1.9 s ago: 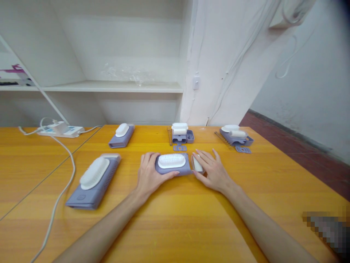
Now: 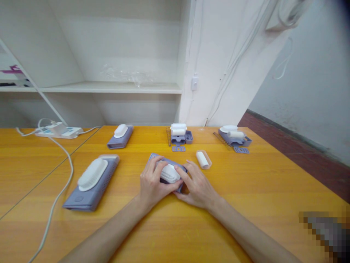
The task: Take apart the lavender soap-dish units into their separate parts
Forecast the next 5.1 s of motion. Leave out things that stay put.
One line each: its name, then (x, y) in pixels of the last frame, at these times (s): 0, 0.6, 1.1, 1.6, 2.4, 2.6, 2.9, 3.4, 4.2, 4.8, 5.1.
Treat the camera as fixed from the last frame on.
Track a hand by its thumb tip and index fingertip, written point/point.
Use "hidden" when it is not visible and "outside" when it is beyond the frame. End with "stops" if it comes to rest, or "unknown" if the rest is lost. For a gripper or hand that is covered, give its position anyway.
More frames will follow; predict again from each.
lavender soap-dish body with keyhole slots: (170, 172) (170, 173) (174, 176) (174, 176) (169, 176) (169, 176) (169, 176) (172, 176) (174, 169) (169, 163) (167, 160)
white oval brush: (170, 173) (168, 174) (169, 168) (169, 167) (167, 168) (167, 168) (167, 168) (172, 168) (190, 153) (187, 161) (187, 163)
left hand: (178, 178)/(169, 165) (174, 176)/(167, 163) (176, 175)/(163, 158) (180, 181)/(165, 156) (178, 178)/(163, 154) (178, 178)/(163, 154) (179, 180)/(164, 154) (182, 185)/(166, 153) (179, 177)/(166, 156) (174, 170)/(160, 157) (172, 169)/(157, 156)
right hand: (178, 188)/(175, 168) (177, 189)/(174, 169) (180, 186)/(180, 161) (179, 178)/(177, 162) (169, 173)/(165, 161) (170, 173)/(165, 161) (171, 173)/(167, 162) (173, 177)/(170, 163) (191, 155)/(191, 146) (188, 161)/(190, 159) (182, 161)/(186, 150)

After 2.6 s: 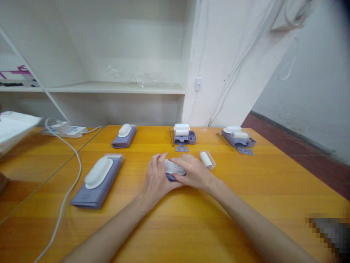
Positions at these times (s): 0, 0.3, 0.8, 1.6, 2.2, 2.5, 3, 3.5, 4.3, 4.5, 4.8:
lavender soap-dish body with keyhole slots: (173, 176) (174, 176) (176, 176) (178, 169) (173, 163) (171, 160) (185, 179) (168, 170) (170, 168) (171, 169) (171, 166)
white oval brush: (174, 167) (175, 168) (179, 168) (197, 153) (194, 161) stops
left hand: (182, 178)/(168, 154) (183, 180)/(168, 154) (186, 185)/(171, 153) (183, 177)/(170, 156) (178, 170)/(165, 157) (176, 169)/(162, 155) (176, 169)/(169, 156) (162, 154)/(156, 150) (157, 154)/(150, 146) (159, 155)/(155, 148) (157, 155)/(158, 152)
right hand: (174, 173)/(170, 161) (176, 173)/(171, 162) (178, 177)/(175, 163) (195, 155)/(196, 146) (192, 161)/(194, 159) (187, 161)/(190, 150) (188, 156)/(193, 146) (173, 180)/(174, 159) (180, 183)/(175, 155) (182, 185)/(175, 156) (181, 181)/(175, 156)

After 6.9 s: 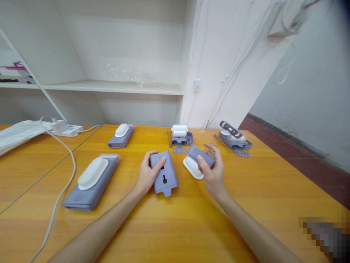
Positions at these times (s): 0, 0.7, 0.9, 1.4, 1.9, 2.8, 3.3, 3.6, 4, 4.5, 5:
lavender soap-dish body with keyhole slots: (165, 174) (169, 184) (171, 183) (168, 175) (168, 175) (168, 175) (168, 175) (168, 175) (166, 174) (169, 176) (165, 184)
lavender oval end cap: hidden (173, 171) (175, 170) (184, 164) (184, 171) stops
lavender slotted plate: hidden (159, 206) (153, 174) (178, 235) (188, 209) (201, 172) (221, 186) stops
metal wire spring: hidden (165, 187) (168, 171) (175, 208) (176, 162) (160, 157) (155, 155) (154, 157) (157, 155) (160, 156) (161, 159)
left hand: (164, 158)/(159, 153) (172, 174)/(172, 160) (173, 177)/(174, 164) (171, 183)/(173, 181) (166, 170)/(167, 165) (150, 159)/(154, 166) (139, 152)/(142, 158) (137, 152)/(139, 154) (143, 152)/(150, 159) (150, 153)/(153, 162) (150, 153)/(154, 163)

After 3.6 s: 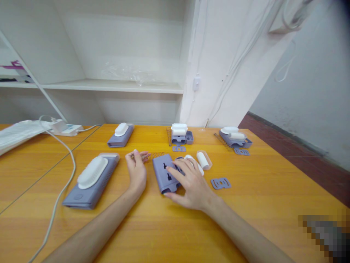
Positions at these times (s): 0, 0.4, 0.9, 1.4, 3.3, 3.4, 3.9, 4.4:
lavender soap-dish body with keyhole slots: (166, 173) (165, 173) (168, 174) (164, 182) (254, 181) stops
white roller in clear cover: (203, 160) (203, 160) (203, 160) (203, 160) (202, 158) (204, 159) (229, 165) (261, 173)
metal wire spring: (154, 156) (156, 154) (159, 155) (161, 157) stops
left hand: (137, 150)/(139, 153) (143, 151)/(149, 158) (150, 152)/(153, 161) stops
right hand: (169, 194)/(168, 169) (163, 193)/(165, 183) (164, 191)/(168, 183) (169, 200)/(165, 192) (200, 157)/(204, 149) (205, 157)/(207, 148) unknown

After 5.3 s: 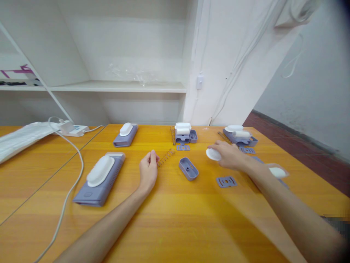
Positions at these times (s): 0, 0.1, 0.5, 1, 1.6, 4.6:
white oval brush: (214, 154) (221, 151) (249, 156) (255, 161) (259, 161) (259, 161)
lavender oval end cap: (189, 169) (189, 169) (189, 169) (189, 169) (190, 167) (283, 171)
lavender slotted plate: (226, 182) (226, 182) (226, 182) (226, 182) (226, 182) (268, 193)
right hand: (223, 159)/(210, 151) (229, 157)/(216, 149) (255, 160)/(240, 151) (236, 155)/(238, 149) (192, 173)/(188, 172) (271, 218)/(259, 201)

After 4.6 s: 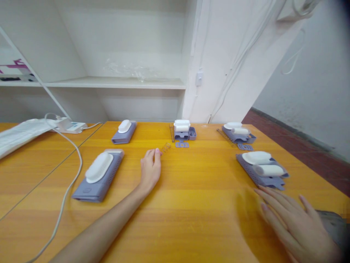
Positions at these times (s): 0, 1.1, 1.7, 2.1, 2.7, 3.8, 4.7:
lavender slotted plate: (265, 188) (280, 202) stops
metal wire spring: (165, 149) hidden (230, 167) (235, 168) (247, 177) stops
lavender soap-dish unit with white brush: (99, 175) (99, 175) (99, 175) (99, 175) (99, 175) (116, 168) (183, 159)
clear plastic roller cover: (114, 151) (114, 151) (114, 151) (114, 151) (114, 151) (125, 150) (200, 159)
left hand: (158, 151)/(163, 156) (156, 150)/(162, 156) (157, 150)/(161, 156) (157, 149)/(162, 156) (164, 154)/(163, 163) (125, 165)/(117, 153) (178, 171)/(172, 145)

